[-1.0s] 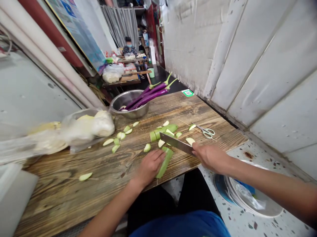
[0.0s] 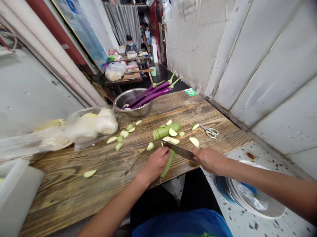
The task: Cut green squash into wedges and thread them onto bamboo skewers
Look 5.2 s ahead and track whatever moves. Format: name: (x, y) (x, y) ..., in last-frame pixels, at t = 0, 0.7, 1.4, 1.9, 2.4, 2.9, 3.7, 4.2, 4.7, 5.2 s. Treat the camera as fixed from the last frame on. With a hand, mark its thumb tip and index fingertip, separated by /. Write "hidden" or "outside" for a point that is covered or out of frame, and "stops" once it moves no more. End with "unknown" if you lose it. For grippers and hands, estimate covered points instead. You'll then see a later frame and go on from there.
steel cleaver: (179, 150) (180, 150) (178, 150) (176, 153) (175, 150) (175, 153) (179, 148) (173, 154) stops
left hand: (169, 158)/(173, 153) (169, 158)/(172, 154) (169, 160)/(171, 157) (169, 160)/(171, 158) (167, 163)/(170, 158) (168, 163)/(170, 158) (154, 149)/(155, 147) (165, 166)/(168, 161) stops
right hand: (196, 157)/(196, 156) (197, 156)/(198, 155) (194, 157)/(196, 156) (191, 159)/(193, 158) (192, 156)/(194, 154) (192, 160)/(194, 158) (193, 152)/(194, 151) (191, 160)/(193, 159) (191, 161)/(192, 160) unknown

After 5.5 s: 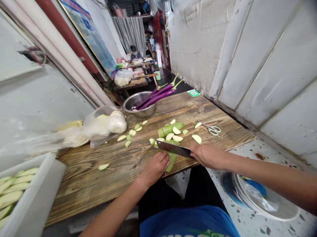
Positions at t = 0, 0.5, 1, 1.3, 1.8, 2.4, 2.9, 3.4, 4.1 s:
left hand: (170, 162)/(172, 158) (170, 163)/(171, 158) (170, 171)/(171, 160) (169, 171)/(170, 159) (159, 162)/(163, 157) (159, 159)/(162, 154) (167, 166)/(171, 160) (169, 168)/(171, 160) (169, 171)/(171, 161)

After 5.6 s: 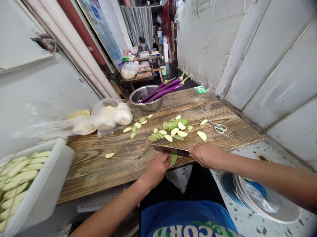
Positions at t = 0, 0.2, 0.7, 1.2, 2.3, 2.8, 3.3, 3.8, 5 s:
steel cleaver: (173, 151) (172, 152) (172, 154) (171, 153) (170, 152) (169, 154) (169, 153) (169, 154) (177, 158)
left hand: (172, 165)/(172, 160) (172, 165)/(172, 160) (169, 165)/(173, 159) (167, 165)/(172, 161) (168, 164)/(171, 162) (168, 163)/(171, 161) (167, 165)/(170, 161) (167, 166)/(170, 162) (177, 175)/(179, 161)
right hand: (192, 155)/(192, 153) (192, 156)/(192, 154) (190, 157)/(190, 156) (192, 157)/(192, 155) (188, 157)/(189, 155) (187, 158)/(187, 156) (186, 156)/(187, 155) (185, 158)/(186, 157) (195, 160)/(191, 158)

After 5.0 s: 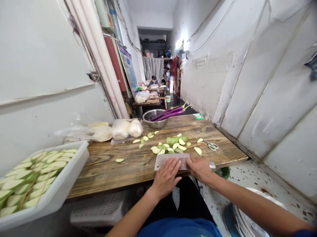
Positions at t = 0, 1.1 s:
steel cleaver: (177, 161) (189, 126)
left hand: (177, 174)/(180, 161) (156, 166)/(158, 155)
right hand: (192, 164)/(189, 163) (195, 130)/(196, 129)

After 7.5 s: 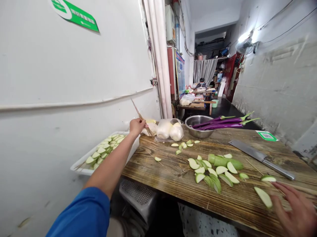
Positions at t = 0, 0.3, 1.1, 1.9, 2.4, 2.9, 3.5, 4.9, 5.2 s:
bunch of bamboo skewers: (142, 119) (163, 133) (175, 135) (174, 138) (175, 138) (176, 142) (177, 144) (287, 186) (294, 191)
left hand: (146, 121)/(147, 123) (162, 126)/(162, 127) (179, 136)/(179, 138) (177, 136)/(178, 135) (179, 137)/(179, 138) (180, 140)/(178, 141) (181, 141)/(180, 143) (190, 177)/(188, 174) (192, 176)/(191, 172)
right hand: (262, 190)/(261, 179) (193, 162)/(194, 148) (174, 144)/(176, 147) (173, 145)/(177, 148) (173, 144)/(177, 148) (172, 147)/(175, 150) (172, 148)/(173, 153) (299, 196)/(305, 204) (296, 195)/(304, 201)

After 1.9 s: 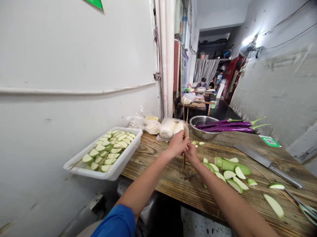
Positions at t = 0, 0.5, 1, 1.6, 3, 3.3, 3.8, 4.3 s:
bunch of bamboo skewers: (185, 140) (186, 140) (187, 144) (187, 147) (302, 197) (309, 203) stops
large pale squash wedge: (274, 205) (274, 205) (274, 205) (274, 205) (274, 205) (274, 205) (277, 209) (268, 202)
left hand: (188, 138)/(189, 137) (190, 139)/(190, 140) (191, 142)/(189, 143) (193, 144)/(190, 146) (198, 182)/(196, 178) (202, 181)/(200, 176) (280, 212)/(287, 201) (273, 205)/(265, 199)
right hand: (182, 147)/(185, 150) (181, 146)/(185, 150) (180, 149)/(182, 152) (180, 150)/(181, 155) (309, 206)/(313, 215) (306, 205)/(312, 211) (316, 205)/outside outside

